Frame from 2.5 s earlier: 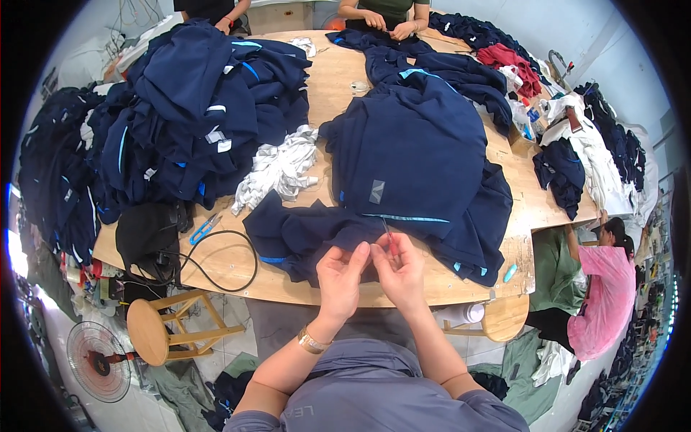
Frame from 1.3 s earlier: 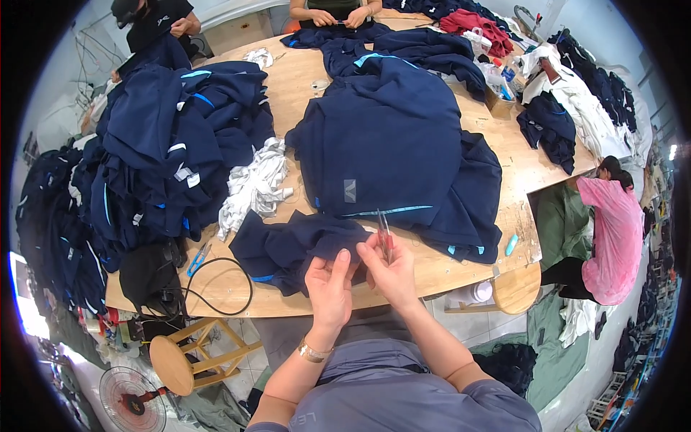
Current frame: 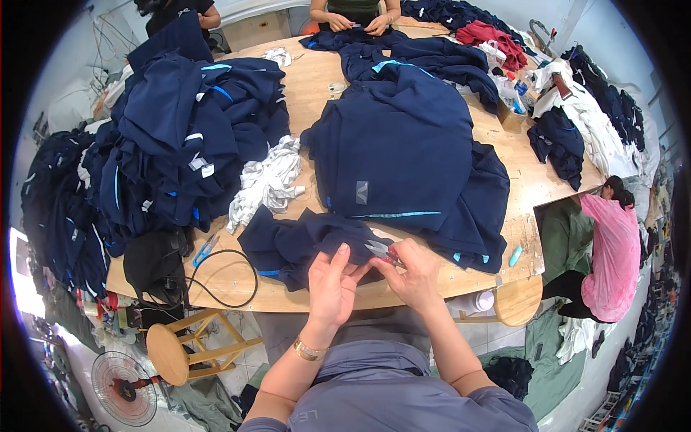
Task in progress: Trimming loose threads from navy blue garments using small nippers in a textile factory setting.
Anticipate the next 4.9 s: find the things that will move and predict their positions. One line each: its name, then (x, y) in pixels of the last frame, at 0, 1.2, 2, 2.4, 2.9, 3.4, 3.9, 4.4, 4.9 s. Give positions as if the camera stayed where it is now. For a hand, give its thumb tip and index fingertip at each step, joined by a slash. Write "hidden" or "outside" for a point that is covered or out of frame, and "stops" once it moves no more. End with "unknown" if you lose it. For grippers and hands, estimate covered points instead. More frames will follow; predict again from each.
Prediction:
red-handled thread nippers: (384, 253) (396, 250) (385, 255) (403, 255) (380, 264) (404, 247) (397, 251) (395, 246) (390, 253)
left hand: (341, 247)/(349, 243) (347, 249)/(355, 243) (355, 256)/(354, 247) (346, 249)/(350, 242) (346, 254)/(348, 247) (362, 258)/(354, 241) (368, 265)/(361, 252) (368, 265)/(361, 251) (356, 252)/(354, 239)
right hand: (372, 261)/(393, 257) (376, 258)/(389, 253) (370, 257)/(373, 256) (389, 256)/(395, 258) (369, 273)/(390, 266) (382, 254)/(382, 255) (381, 255)/(379, 253) (381, 252)/(380, 253) (382, 258)/(390, 258)

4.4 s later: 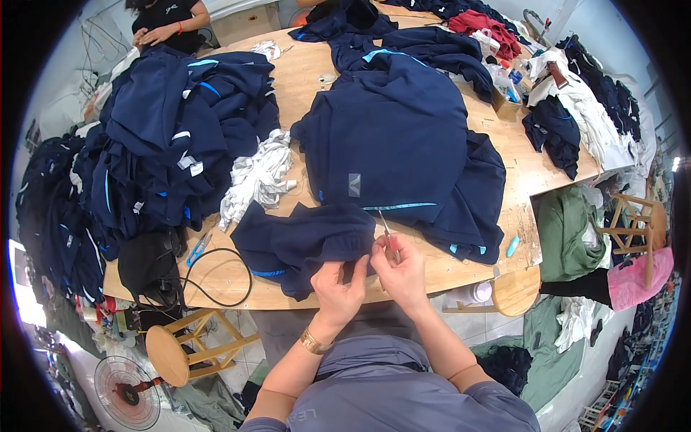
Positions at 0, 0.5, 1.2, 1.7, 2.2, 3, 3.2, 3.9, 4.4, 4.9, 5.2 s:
navy garment with bright blue stripe: (306, 243) (302, 241) (302, 240) (316, 235) (338, 244) (330, 250) (335, 248) (320, 260) (350, 252) (337, 253) (330, 248)
red-handled thread nippers: (390, 240) (384, 247) (378, 255) (404, 243) (341, 245) (344, 245) (353, 249) (362, 236) (346, 243) (423, 241) (417, 246)
left hand: (362, 260)/(355, 246) (349, 247)/(347, 234) (351, 251)/(344, 237) (350, 252)/(344, 239) (259, 208)/(284, 202) (282, 230)/(297, 228) (277, 223)/(296, 220) (294, 234)/(307, 227) (276, 223)/(281, 221) (313, 241)/(323, 235) (333, 255)/(326, 236)
right hand: (375, 247)/(375, 247) (377, 253)/(384, 252) (367, 266)/(386, 258) (380, 250)/(394, 246) (331, 267)/(348, 255) (338, 256)/(351, 251) (343, 256)/(355, 252) (345, 246)/(365, 241) (331, 255)/(347, 253) (400, 237)/(410, 251) (391, 241)/(405, 254)

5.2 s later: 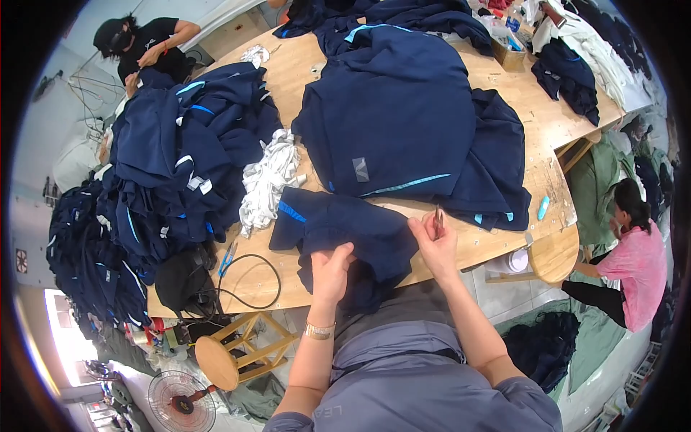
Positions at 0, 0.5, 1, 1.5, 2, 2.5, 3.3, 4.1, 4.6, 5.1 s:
navy garment with bright blue stripe: (348, 238) (329, 268) (338, 242) (364, 239) (372, 245) (368, 247) (359, 253) (364, 254) (398, 235) (396, 234)
red-handled thread nippers: (438, 222) (368, 205) (463, 218) (430, 231) (426, 221) (431, 218) (409, 211) (357, 200) (524, 217) (413, 249)
left hand: (351, 244)/(342, 226) (313, 233)/(319, 224) (255, 244)/(262, 235) (350, 263)/(335, 233) (317, 270)/(296, 264) (282, 234)/(285, 238) (289, 252)/(282, 245) (303, 259)/(295, 262) (304, 249)/(301, 253) (374, 272)/(358, 279)
right hand: (410, 221)/(427, 232) (350, 242)/(358, 234) (430, 199)/(439, 215) (403, 237)/(411, 242) (407, 228)/(407, 222) (412, 222)/(413, 220) (411, 215)/(416, 211) (351, 208)/(367, 203) (507, 212)/(515, 212) (395, 260)/(418, 261)

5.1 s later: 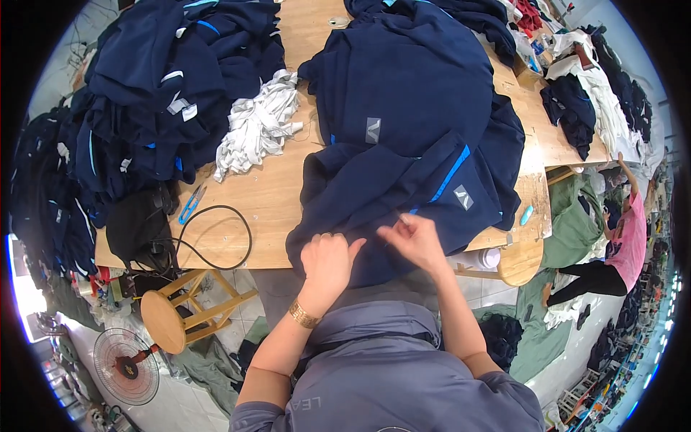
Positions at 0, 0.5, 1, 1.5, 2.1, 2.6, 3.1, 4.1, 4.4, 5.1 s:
red-handled thread nippers: (404, 225) (458, 215) (425, 229) (398, 249) (398, 249) (398, 248) (387, 235) (385, 224) (474, 182) (482, 213)
left hand: (359, 242)/(341, 247) (355, 235)/(342, 233) (369, 237)/(373, 234) (372, 236)/(373, 232) (373, 235)/(375, 232) (372, 233)/(374, 229) (337, 214)/(320, 190) (281, 216)/(276, 221) (317, 239)/(329, 256) (402, 230)/(396, 231)
right hand: (384, 233)/(406, 238) (434, 212)/(438, 222) (401, 232)/(415, 246) (391, 255)/(410, 256) (390, 254)/(409, 257) (389, 253)/(409, 256) (380, 236)/(393, 231) (376, 223)/(380, 220) (450, 174)/(445, 175) (466, 204)/(457, 199)

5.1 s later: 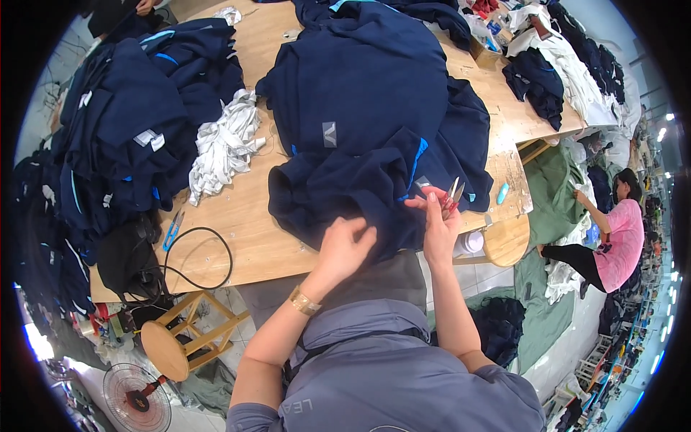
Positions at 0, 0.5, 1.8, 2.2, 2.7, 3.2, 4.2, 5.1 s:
navy garment with bright blue stripe: (356, 200) (357, 200) (354, 253) (342, 250) (313, 223) (319, 243) (58, 80) (122, 58)
red-handled thread nippers: (450, 200) (388, 215) (537, 199) (369, 184) (450, 230) (364, 209) (464, 178) (482, 187)
navy garment with turquoise stripe: (365, 81) (365, 81) (365, 81) (365, 81) (365, 81) (365, 81) (365, 81) (377, 73)
left hand: (371, 231)/(367, 232) (335, 205)/(342, 198) (197, 273)/(226, 238) (265, 221)/(265, 230) (209, 272)/(215, 256) (250, 285)/(206, 245) unknown
right hand: (432, 194)/(423, 190) (356, 231)/(362, 225) (525, 189)/(528, 196) (374, 188)/(373, 176) (446, 247)/(444, 241) (361, 222)/(363, 199) (441, 182)/(438, 177) (465, 181)/(475, 181)

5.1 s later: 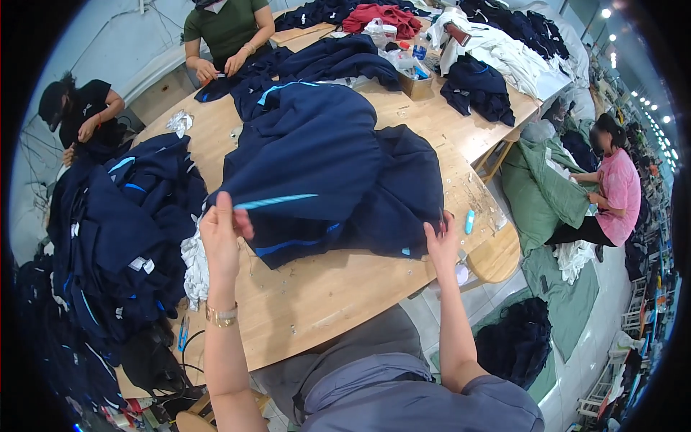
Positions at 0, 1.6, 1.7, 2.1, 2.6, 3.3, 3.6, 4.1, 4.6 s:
red-handled thread nippers: (443, 225) hidden hidden (417, 206) (435, 220) stops
navy garment with turquoise stripe: (302, 167) (292, 180) (256, 190) (462, 323) stops
small light blue tube: (470, 221) (470, 221) (470, 221) (470, 221) (448, 223) (390, 226) (344, 267) (360, 257) (370, 362)
left hand: (225, 196)/(243, 213) (341, 287)/(329, 246) (259, 298)/(273, 282) (219, 320)/(193, 305) outside (366, 263)/(359, 242) (308, 255)/(313, 250) (359, 289)/(366, 282) (393, 326)/(391, 306)

